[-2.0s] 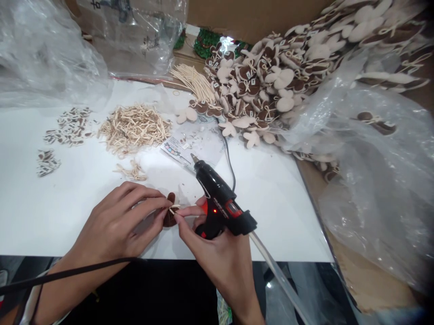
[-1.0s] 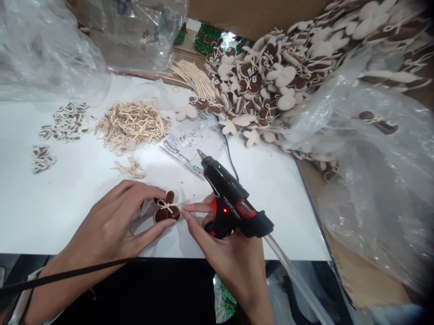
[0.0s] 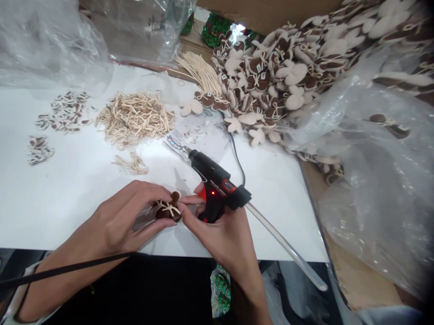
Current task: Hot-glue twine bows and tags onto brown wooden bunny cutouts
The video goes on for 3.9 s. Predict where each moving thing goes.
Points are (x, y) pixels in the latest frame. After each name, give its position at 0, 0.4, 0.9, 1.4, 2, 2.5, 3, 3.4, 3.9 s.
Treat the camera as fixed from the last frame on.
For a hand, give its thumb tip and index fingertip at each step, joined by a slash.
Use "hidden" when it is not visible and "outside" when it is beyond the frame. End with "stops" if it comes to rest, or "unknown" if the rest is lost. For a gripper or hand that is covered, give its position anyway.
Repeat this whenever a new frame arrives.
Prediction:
black and red hot glue gun: (216, 183) (218, 182) (218, 181) (224, 181) (232, 222) stops
right hand: (182, 200)/(186, 197) (180, 203)/(188, 197) (182, 203)/(188, 198) (183, 199)/(194, 195) (233, 213)/(228, 253) (224, 214)/(235, 257) (222, 214)/(228, 253) (223, 214)/(229, 252) (227, 214)/(232, 254)

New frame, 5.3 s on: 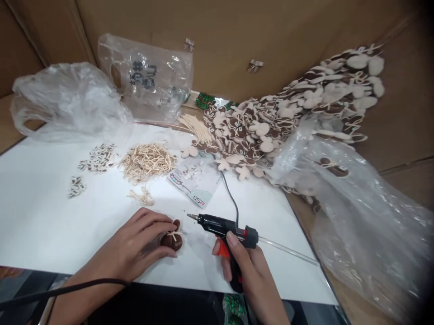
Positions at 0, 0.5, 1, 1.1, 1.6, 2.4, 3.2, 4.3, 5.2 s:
black and red hot glue gun: (228, 235) (231, 229) (229, 228) (230, 228) (231, 228) (228, 238) (214, 232) (221, 232) (216, 224)
small white tag: hidden hidden hidden hidden hidden (150, 224) (165, 243) (170, 248) (179, 246)
left hand: (170, 243)/(178, 228) (149, 238)/(152, 230) (152, 236)/(164, 228) (152, 235)/(163, 228) (143, 230)/(157, 223) (152, 222)/(145, 224) (162, 237)/(159, 238) (161, 244)/(157, 247) (166, 245)/(180, 230)
right hand: (226, 227)/(225, 273) (232, 221)/(212, 250) (229, 220)/(213, 254) (230, 220)/(211, 250) (231, 221)/(210, 249) (189, 238)/(195, 249) (172, 248)/(173, 250) (178, 246)/(177, 246) (186, 243)/(196, 240)

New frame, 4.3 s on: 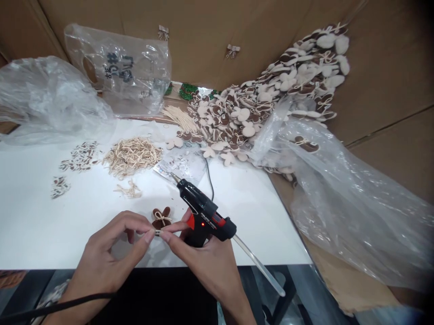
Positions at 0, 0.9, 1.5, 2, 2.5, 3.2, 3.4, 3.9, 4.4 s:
black and red hot glue gun: (204, 213) (201, 207) (198, 204) (197, 205) (209, 204) stops
small white tag: (157, 233) (168, 231) (166, 229) (165, 229) (166, 223) hidden hidden hidden hidden
left hand: (149, 230)/(146, 235) (156, 232)/(168, 216) (156, 233)/(167, 216) (157, 234)/(167, 216) (143, 241)/(163, 235) unknown
right hand: (164, 230)/(164, 231) (174, 227)/(184, 224) (172, 224)/(180, 224) (173, 223)/(180, 222) (185, 211)/(192, 221) (192, 208)/(192, 220) (192, 209)/(192, 221) (191, 208)/(190, 224) (193, 208)/(188, 225)

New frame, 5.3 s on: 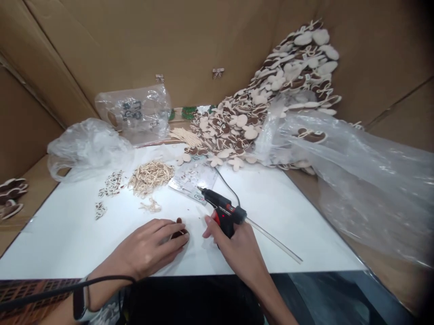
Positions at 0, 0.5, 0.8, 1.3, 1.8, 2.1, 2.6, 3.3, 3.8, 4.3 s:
brown bunny cutout with twine bow: (179, 232) (178, 237) (177, 237) (174, 234) (174, 243) (172, 238) (174, 237) (201, 140) hidden hidden
small white tag: hidden (182, 238) (182, 240) (179, 240) (180, 248) (177, 245) (179, 237) hidden hidden hidden
left hand: (178, 244)/(190, 238) (174, 251)/(176, 225) (176, 246)/(179, 224) (173, 237)/(175, 230) (169, 250)/(171, 248) (168, 244)/(163, 238) (174, 235)/(162, 232) (219, 144)/(206, 129) (131, 170)/(128, 163) (32, 189)/(25, 183)

